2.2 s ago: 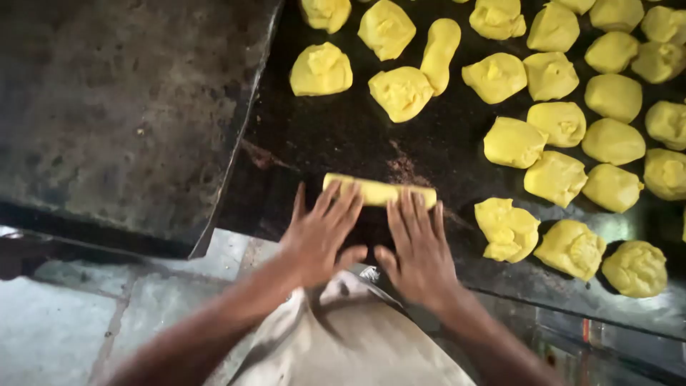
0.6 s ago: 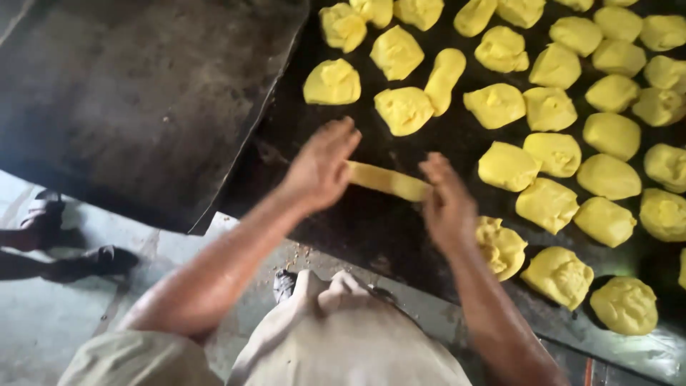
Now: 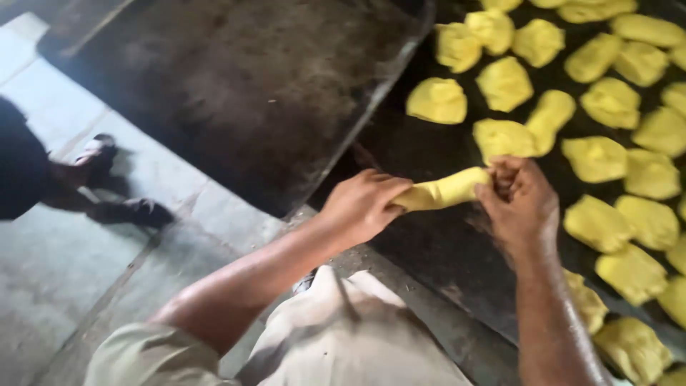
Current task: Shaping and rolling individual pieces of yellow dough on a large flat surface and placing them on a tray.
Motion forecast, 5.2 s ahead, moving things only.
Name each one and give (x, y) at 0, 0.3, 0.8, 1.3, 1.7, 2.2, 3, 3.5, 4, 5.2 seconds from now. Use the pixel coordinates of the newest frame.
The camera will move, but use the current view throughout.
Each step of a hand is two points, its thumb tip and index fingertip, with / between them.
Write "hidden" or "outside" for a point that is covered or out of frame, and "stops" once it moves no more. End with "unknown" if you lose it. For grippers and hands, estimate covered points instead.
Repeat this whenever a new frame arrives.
yellow dough piece: (442, 191) (307, 151) (298, 155) (295, 145) (286, 146) (301, 151) stops
yellow dough piece: (436, 102) (436, 102) (436, 102) (436, 102) (436, 102) (436, 102) (471, 248) (468, 250) (464, 253) (472, 246)
left hand: (400, 213)/(409, 187) (275, 195)/(271, 159) (271, 198)/(261, 191) (259, 173)/(268, 164) (245, 175)/(254, 160) (249, 178)/(251, 158) (381, 216)/(385, 205) (601, 234)/(610, 171) (453, 305)/(468, 271) (511, 210)/(506, 185)
right hand: (475, 184)/(492, 163) (336, 130)/(335, 93) (342, 146)/(329, 132) (307, 119)/(303, 88) (317, 124)/(300, 104) (419, 92)/(438, 59) (476, 251)/(472, 234) (494, 204)/(516, 189) (468, 308)/(476, 283) (505, 216)/(514, 193)

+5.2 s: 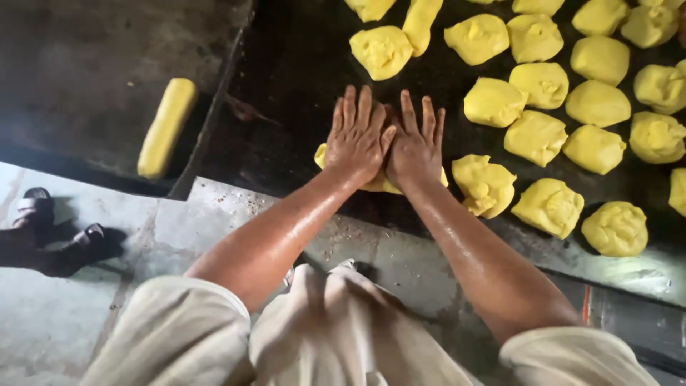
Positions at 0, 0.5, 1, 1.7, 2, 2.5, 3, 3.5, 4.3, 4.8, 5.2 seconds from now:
yellow dough piece: (379, 177) (392, 179) (373, 157) (358, 162) (354, 163) (363, 156) (358, 168) (369, 178) (370, 125) (364, 164) (362, 154)
left hand: (388, 128)/(379, 107) (344, 167)/(336, 161) (355, 144)/(356, 143) (358, 124)/(359, 138) (356, 232)/(349, 173) (363, 130)/(357, 132) (356, 137)/(348, 134) (372, 189)/(359, 155) (373, 107)/(362, 74) (313, 154)/(330, 122) (322, 168)/(331, 155)
right hand: (389, 137)/(387, 111) (431, 172)/(448, 163) (379, 141)/(381, 134) (371, 148)/(367, 151) (355, 225)/(357, 176) (365, 151)/(368, 133) (370, 149)/(373, 133) (371, 188)/(372, 148) (369, 127)/(373, 82) (412, 160)/(409, 143) (388, 150)/(395, 138)

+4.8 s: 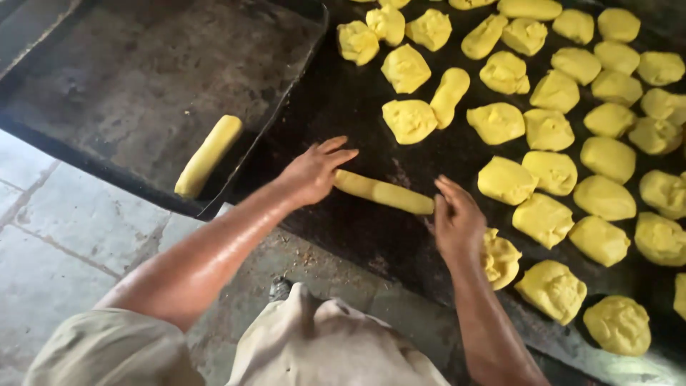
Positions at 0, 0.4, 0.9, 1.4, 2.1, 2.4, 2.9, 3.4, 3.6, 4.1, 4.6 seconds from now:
yellow dough piece: (384, 192) (383, 182) (250, 21) (261, 38) stops
yellow dough piece: (409, 120) (409, 120) (409, 120) (409, 120) (399, 108) (415, 64) (383, 178) (376, 191) (386, 200) (390, 164) (392, 194)
left hand: (337, 174)/(359, 149) (344, 188)/(355, 178) (232, 65)/(230, 50) (241, 70)/(240, 58) (192, 123)/(189, 111) (253, 135)/(249, 114) (284, 136)/(281, 127) (429, 132)/(422, 86) (411, 145)/(408, 114) (408, 158)/(402, 122) (385, 246)/(381, 193)
right hand: (429, 195)/(428, 179) (408, 182)/(417, 173) outside (280, 7)/(279, 0) (374, 108)/(378, 78) (412, 45)/(424, 29) (368, 152)/(374, 144) (380, 140)/(400, 109) (405, 150)/(419, 118) (397, 168)/(406, 130) (379, 239)/(391, 203)

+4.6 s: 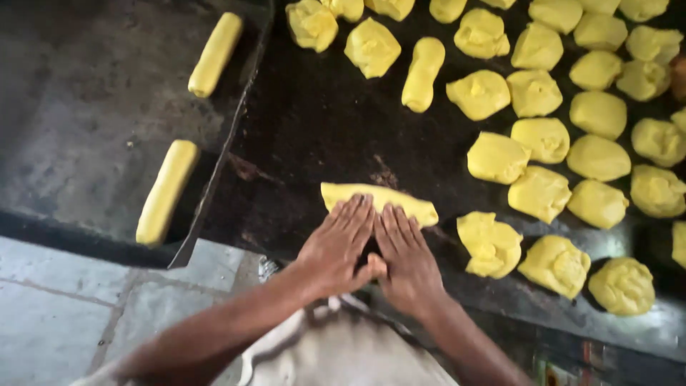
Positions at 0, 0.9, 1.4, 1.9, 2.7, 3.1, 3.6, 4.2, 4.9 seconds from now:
yellow dough piece: (379, 203) (375, 201) (372, 177) (365, 196) (357, 169) (367, 171) (368, 187) (350, 215) (368, 192)
left hand: (383, 269)/(369, 211) (345, 198)/(332, 181) (340, 163)/(321, 157) (367, 120)/(369, 96) (355, 240)/(354, 182) (371, 194)/(360, 171) (380, 146)/(364, 129) (357, 251)/(348, 210) (372, 200)/(358, 162)
right hand: (374, 259)/(381, 220) (411, 200)/(425, 200) (409, 166)/(420, 162) (391, 125)/(387, 103) (359, 235)/(363, 188) (367, 203)/(366, 174) (366, 146)/(370, 134) (369, 244)/(372, 205) (374, 206)/(370, 167)

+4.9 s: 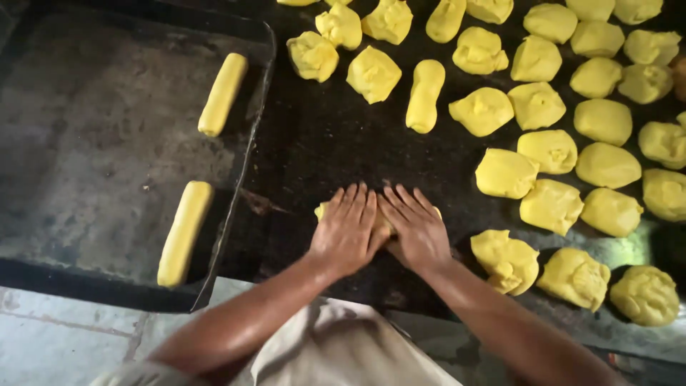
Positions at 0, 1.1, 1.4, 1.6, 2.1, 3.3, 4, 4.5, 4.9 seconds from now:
yellow dough piece: (381, 218) (385, 199) (220, 202) (119, 230) (130, 223) (119, 216) stops
yellow dough piece: (373, 74) (373, 74) (373, 74) (373, 74) (373, 74) (373, 74) (373, 74) (374, 66) (351, 201)
left hand: (386, 226)/(369, 188) (333, 219)/(347, 202) (178, 261)/(174, 236) (85, 291)/(69, 264) (96, 279)/(79, 269) (97, 264)/(86, 259) (328, 246)/(316, 225) (323, 237)/(312, 220) (315, 229)/(308, 210)
right hand: (388, 229)/(381, 192) (403, 190)/(411, 176) (237, 177)/(229, 155) (123, 201)/(107, 182) (133, 182)/(109, 167) (267, 144)/(261, 128) (392, 75)/(398, 48) (368, 65)/(376, 46) (343, 232)/(354, 191)

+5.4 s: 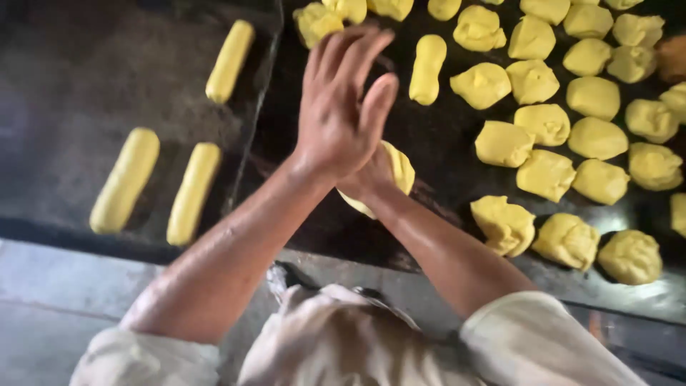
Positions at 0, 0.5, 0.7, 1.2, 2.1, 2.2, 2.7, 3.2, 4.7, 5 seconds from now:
yellow dough piece: (381, 179) (381, 193) (388, 189) (390, 144) (378, 139) (382, 127) (377, 152) (389, 152) (378, 163) (376, 129)
left hand: (395, 79)/(385, 38) (397, 128)/(382, 97) (389, 170)/(384, 138) (403, 109)/(385, 84) (388, 175)/(373, 144) (393, 161)/(377, 141) (367, 110)/(367, 90) (360, 144)/(346, 132) (382, 216)/(377, 168) (377, 177)/(378, 134)
right hand: (338, 156)/(332, 120) (381, 156)/(392, 113) (390, 188)/(389, 162) (384, 130)/(390, 93) (393, 181)/(386, 145) (393, 176)/(386, 142) (385, 113)/(384, 86) (414, 149)/(430, 142) (387, 211)/(382, 172) (379, 180)/(374, 143)

